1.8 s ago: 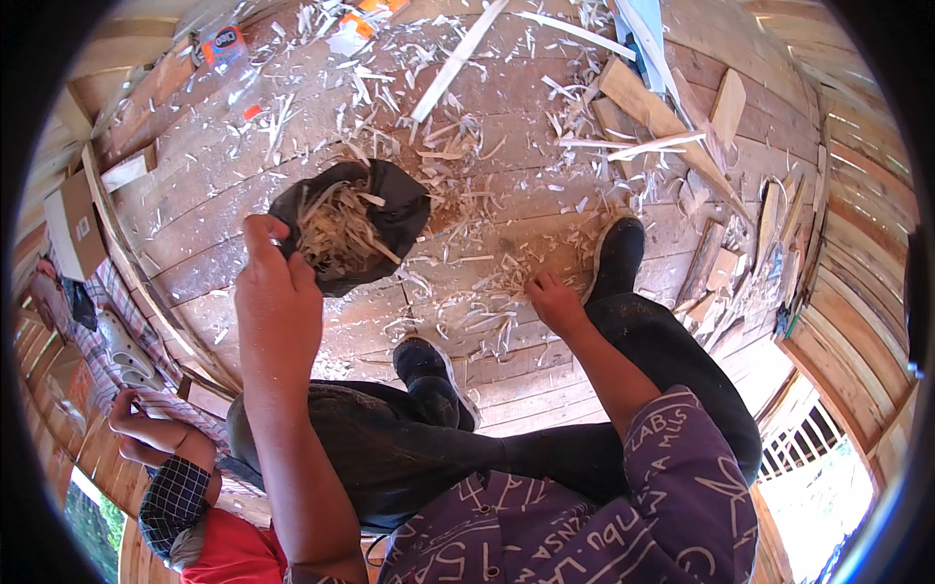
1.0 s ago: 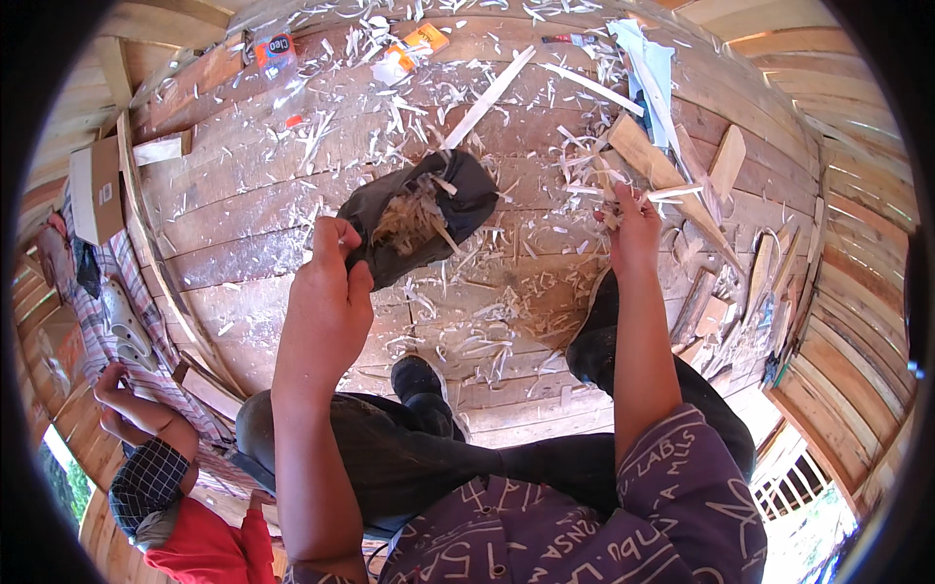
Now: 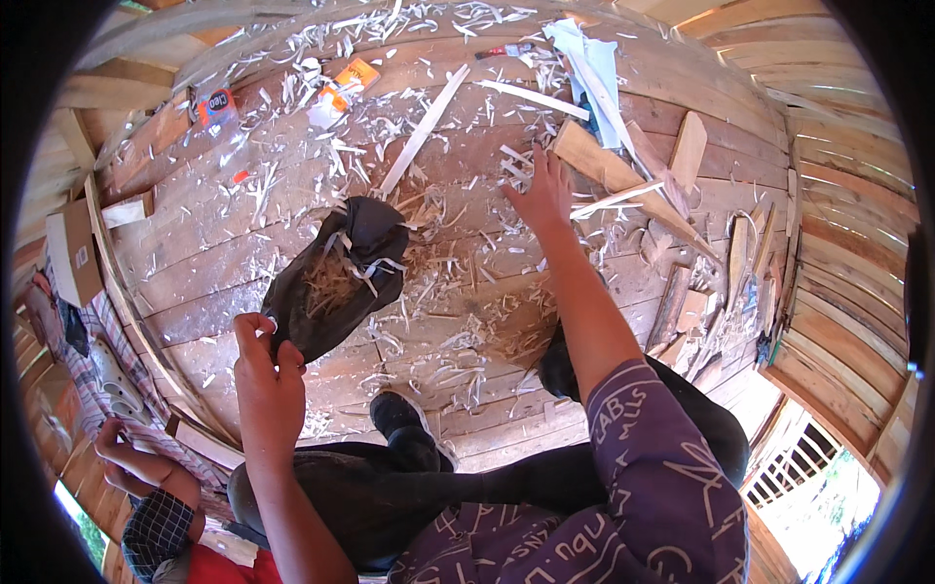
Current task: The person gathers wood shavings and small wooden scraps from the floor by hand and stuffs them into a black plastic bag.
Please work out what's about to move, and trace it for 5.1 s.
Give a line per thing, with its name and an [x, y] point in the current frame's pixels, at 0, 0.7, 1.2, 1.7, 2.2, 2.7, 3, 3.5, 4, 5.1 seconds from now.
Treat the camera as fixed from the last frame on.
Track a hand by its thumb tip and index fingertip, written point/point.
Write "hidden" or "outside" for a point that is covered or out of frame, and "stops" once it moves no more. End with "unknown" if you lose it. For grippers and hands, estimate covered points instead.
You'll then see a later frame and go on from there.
black plastic bag: [339, 277] [304, 296] [253, 325] [258, 352] [264, 413] [249, 383] [263, 385] [275, 350] [332, 297] [349, 421]
handful of wood shavings: hidden hidden hidden hidden hidden hidden [402, 311] [423, 247] hidden hidden
left hand: [280, 345]/[269, 326] [247, 357]/[234, 339] [228, 390]/[213, 375] [227, 431]/[211, 420] [253, 486]/[237, 479] [239, 466]/[227, 458] [244, 460]/[230, 451] [256, 428]/[241, 416] [288, 373]/[274, 356] [344, 499]/[337, 498]
right hand: [509, 184]/[530, 155] [500, 200]/[506, 178] [407, 275]/[401, 232] [413, 197]/[412, 189] [330, 215]/[335, 161] [397, 257]/[380, 242] [419, 316]/[396, 306] [445, 258]/[439, 245] [305, 326]/[302, 318] [319, 43]/[398, 11]

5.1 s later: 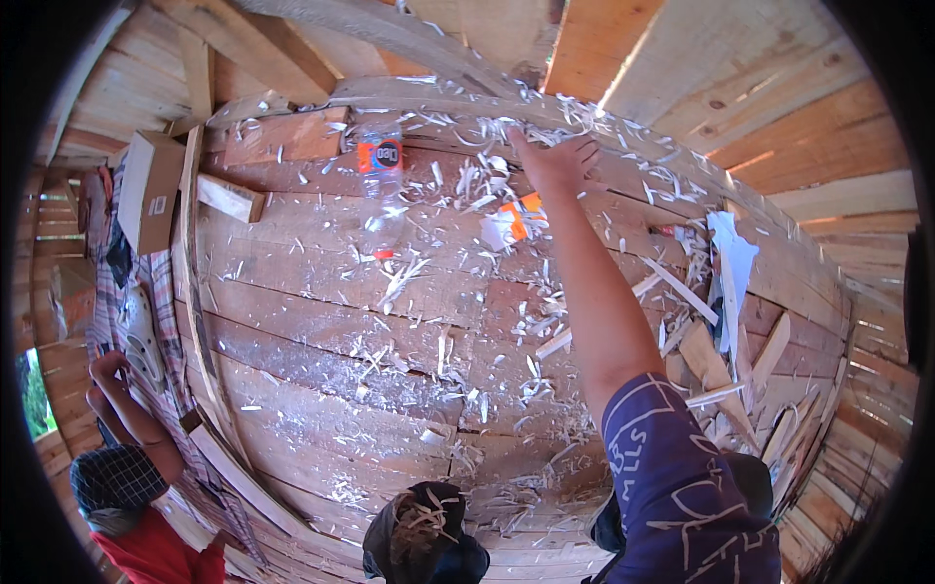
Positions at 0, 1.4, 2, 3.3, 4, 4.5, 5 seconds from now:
black plastic bag: [416, 533] [450, 518] [444, 486] [440, 525] [444, 520] [437, 530] [442, 518]
orange and white wrapper: [516, 222] [516, 222] [516, 222] [516, 222] [516, 222] [538, 238] [584, 255]
handful of wood shavings: [562, 134] [564, 316] hidden hidden hidden hidden hidden
handful of wood shavings: [475, 178] [475, 178] [475, 178] [496, 158] [476, 152] [464, 175] [543, 207]
left hand: outside outside [415, 553]/[394, 545] outside outside outside outside
right hand: [508, 138]/[589, 139] [533, 327]/[541, 324] [453, 505]/[444, 483] [521, 194]/[512, 188] [459, 177]/[468, 139] [465, 220]/[471, 168] [531, 206]/[540, 201]

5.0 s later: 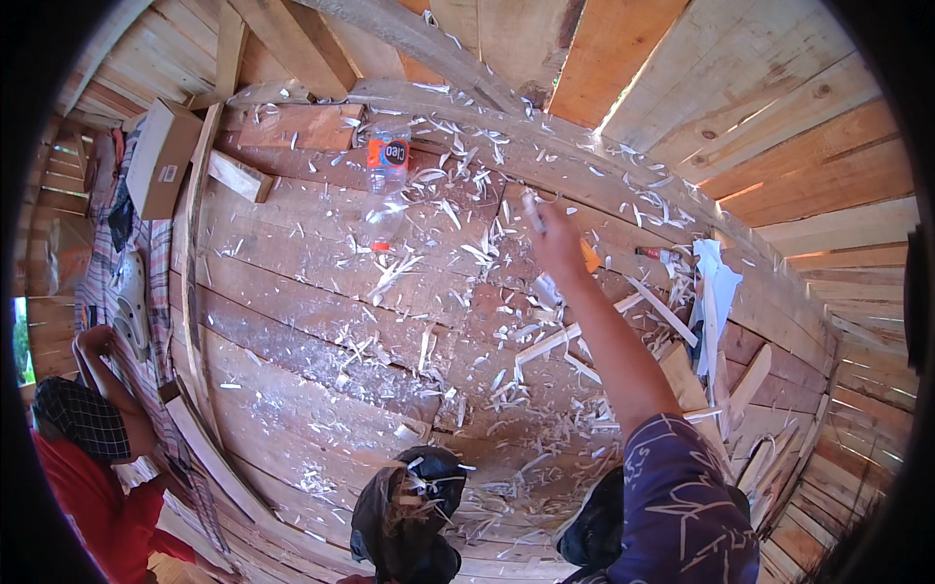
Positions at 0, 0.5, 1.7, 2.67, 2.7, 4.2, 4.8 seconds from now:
black plastic bag: [408, 511] [397, 508] [402, 539] [380, 541] [377, 542] [372, 443] [353, 446]
left hand: outside [393, 581]/[397, 582] outside outside outside [340, 500]/[322, 476] [305, 446]/[292, 434]
right hand: [524, 219]/[533, 215] [428, 519]/[423, 508] [397, 315]/[387, 294] [432, 412]/[398, 375] [448, 420]/[410, 387] [427, 435]/[432, 424] [448, 457]/[454, 460]

